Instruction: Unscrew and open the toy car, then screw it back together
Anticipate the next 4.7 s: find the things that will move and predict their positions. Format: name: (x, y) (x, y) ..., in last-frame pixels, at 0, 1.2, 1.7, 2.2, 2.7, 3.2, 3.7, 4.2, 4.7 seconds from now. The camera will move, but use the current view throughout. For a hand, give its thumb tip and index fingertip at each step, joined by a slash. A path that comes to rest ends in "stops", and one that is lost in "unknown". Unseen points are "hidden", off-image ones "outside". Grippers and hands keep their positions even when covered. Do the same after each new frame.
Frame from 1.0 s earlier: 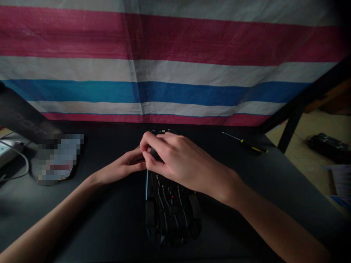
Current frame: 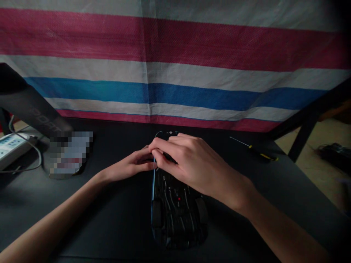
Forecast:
black-handled screwdriver: (165, 156) (163, 156) (163, 158) (162, 159) (162, 158) (160, 164) (159, 163) (161, 162) (163, 159)
right hand: (157, 156)/(151, 154) (155, 154)/(152, 156) (153, 156)/(155, 157) (155, 159)/(148, 156) (152, 154)/(152, 158) (151, 163)/(149, 162) (151, 163)/(149, 164) (150, 164)/(152, 164) (157, 160)/(152, 160)

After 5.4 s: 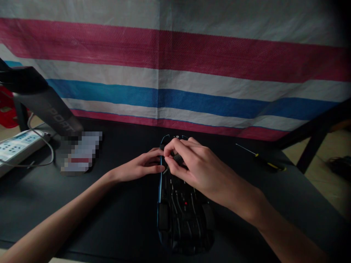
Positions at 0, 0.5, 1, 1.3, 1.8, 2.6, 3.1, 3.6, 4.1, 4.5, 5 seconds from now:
black-handled screwdriver: (175, 159) (175, 160) (174, 161) (177, 159) (175, 159) (174, 159) (171, 158) (171, 160) (171, 156) (171, 153) (172, 157)
right hand: (167, 161)/(165, 160) (166, 162)/(165, 164) (176, 167)/(164, 161) (168, 159)/(169, 159) (166, 161)/(163, 161) (165, 159)/(165, 160) (161, 156)/(162, 157) (172, 166)/(162, 167) (156, 161)/(154, 155) (163, 154)/(156, 144) (164, 157)/(158, 152)

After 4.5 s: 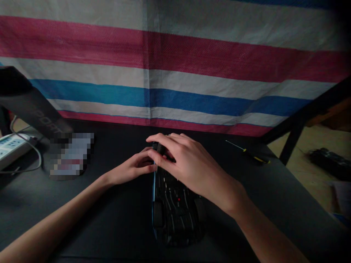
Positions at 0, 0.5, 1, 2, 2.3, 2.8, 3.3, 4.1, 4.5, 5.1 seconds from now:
black-handled screwdriver: (162, 151) (163, 155) (163, 151) (183, 148) (188, 147) (203, 175) (207, 181) stops
left hand: (158, 169)/(163, 162) (157, 169)/(163, 161) (157, 170)/(164, 159) (158, 167)/(163, 151) (157, 167)/(159, 139) (157, 165)/(157, 137) (160, 167)/(160, 138) stops
right hand: (154, 153)/(147, 144) (155, 156)/(150, 152) (159, 157)/(151, 147) (168, 159)/(162, 171) (199, 142)/(199, 137) (199, 161)/(196, 158) (198, 163)/(195, 159) (198, 165)/(196, 160) (198, 162)/(195, 155) (200, 148)/(203, 155)

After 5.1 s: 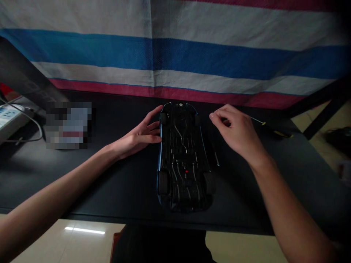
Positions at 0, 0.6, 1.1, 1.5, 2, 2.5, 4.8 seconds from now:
black toy car chassis: (184, 156) (184, 160) (186, 159) (184, 161) (181, 166) (215, 154) hidden
blue toy car body shell: hidden hidden (161, 161) (161, 161) (160, 164) (178, 161) (178, 155)
left hand: (161, 142)/(164, 107) (161, 143)/(162, 107) (163, 142)/(160, 103) (163, 144)/(160, 104) (164, 142)/(160, 105) (165, 140)/(162, 104) (166, 134)/(161, 103)
right hand: (212, 117)/(215, 126) (156, 117)/(169, 102) (156, 116)/(171, 100) (158, 112)/(169, 97) (161, 147)/(167, 115) (211, 119)/(203, 100) unknown

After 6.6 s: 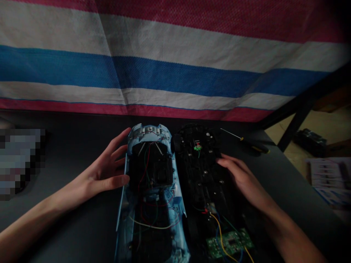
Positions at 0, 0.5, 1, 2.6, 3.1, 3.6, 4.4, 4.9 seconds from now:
left hand: (130, 175)/(128, 131) (131, 175)/(130, 130) (131, 175)/(129, 131) (133, 183)/(132, 132) (132, 181)/(132, 132) (132, 180)/(131, 132) (133, 177)/(131, 132) (131, 176)/(132, 132)

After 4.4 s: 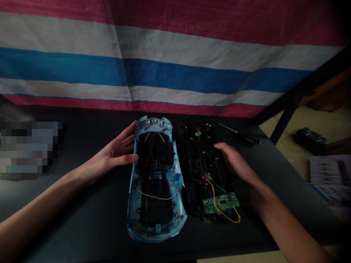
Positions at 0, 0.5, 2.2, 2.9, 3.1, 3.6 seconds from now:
black toy car chassis: (205, 168) (205, 167) (226, 156) (185, 160) (159, 183) (156, 182)
left hand: (140, 155)/(138, 122) (139, 155)/(138, 121) (135, 158)/(134, 122) (133, 159)/(134, 122) (133, 158)/(133, 121) (129, 155)/(132, 123)
right hand: (213, 145)/(211, 150) (213, 144)/(212, 151) (236, 144)/(207, 137) (195, 126)/(187, 114) (134, 152)/(162, 113) (147, 144)/(156, 127)

